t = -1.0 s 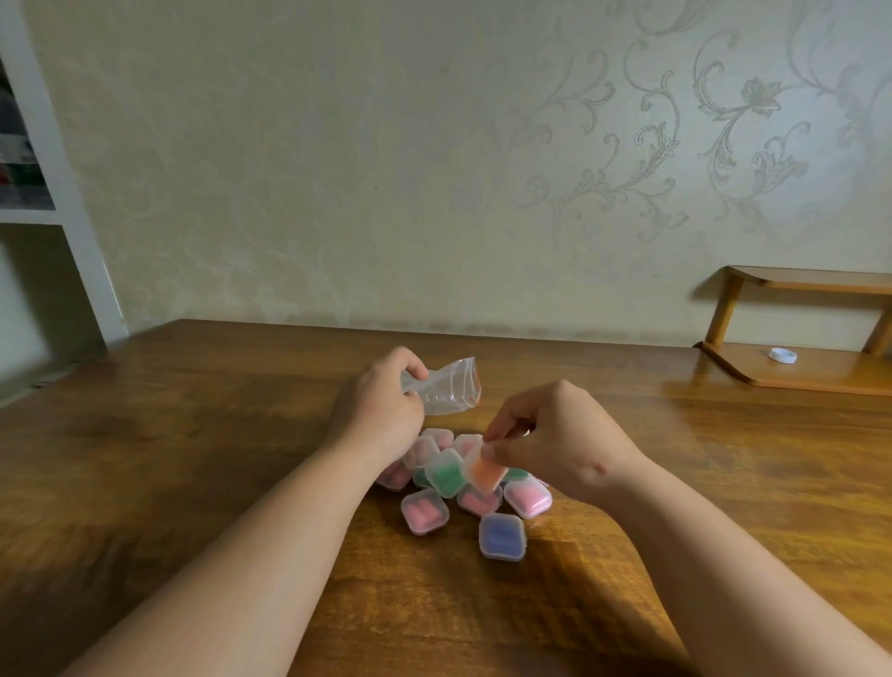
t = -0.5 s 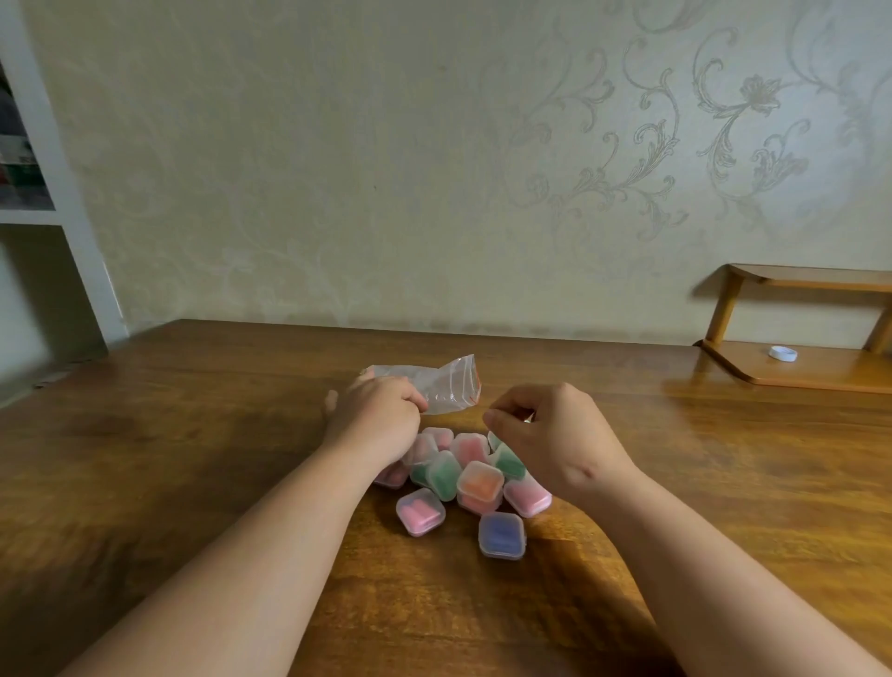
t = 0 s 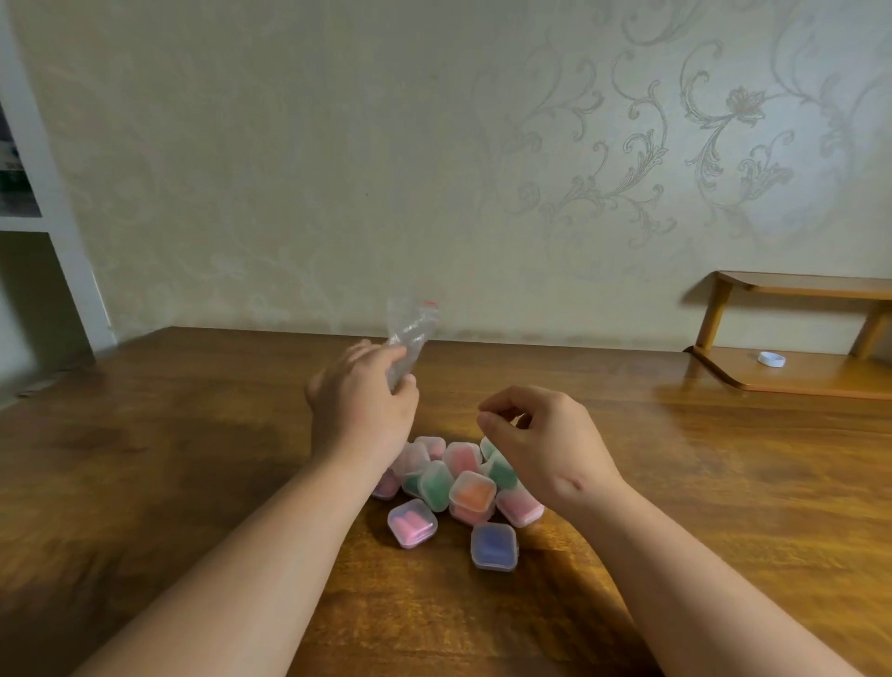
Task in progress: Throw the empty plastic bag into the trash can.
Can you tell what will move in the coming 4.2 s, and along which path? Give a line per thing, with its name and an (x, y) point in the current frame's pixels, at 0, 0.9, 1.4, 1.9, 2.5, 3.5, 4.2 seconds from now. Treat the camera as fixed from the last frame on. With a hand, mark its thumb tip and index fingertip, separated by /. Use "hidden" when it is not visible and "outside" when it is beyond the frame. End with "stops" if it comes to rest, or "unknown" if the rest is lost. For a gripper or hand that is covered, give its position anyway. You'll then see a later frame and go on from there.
clear plastic bag: (408, 335) (457, 365) (468, 376) (487, 372) (468, 388) (75, 444) outside
left hand: (402, 366)/(399, 337) (420, 368)/(439, 337) (437, 364)/(431, 355) (467, 367)/(465, 357) (455, 374)/(463, 359) (57, 414)/(41, 396) outside
right hand: (486, 405)/(475, 401) (505, 379)/(508, 374) (510, 374)/(510, 368) (494, 381)/(496, 373) (471, 380)/(472, 372) (91, 418)/(93, 413) outside

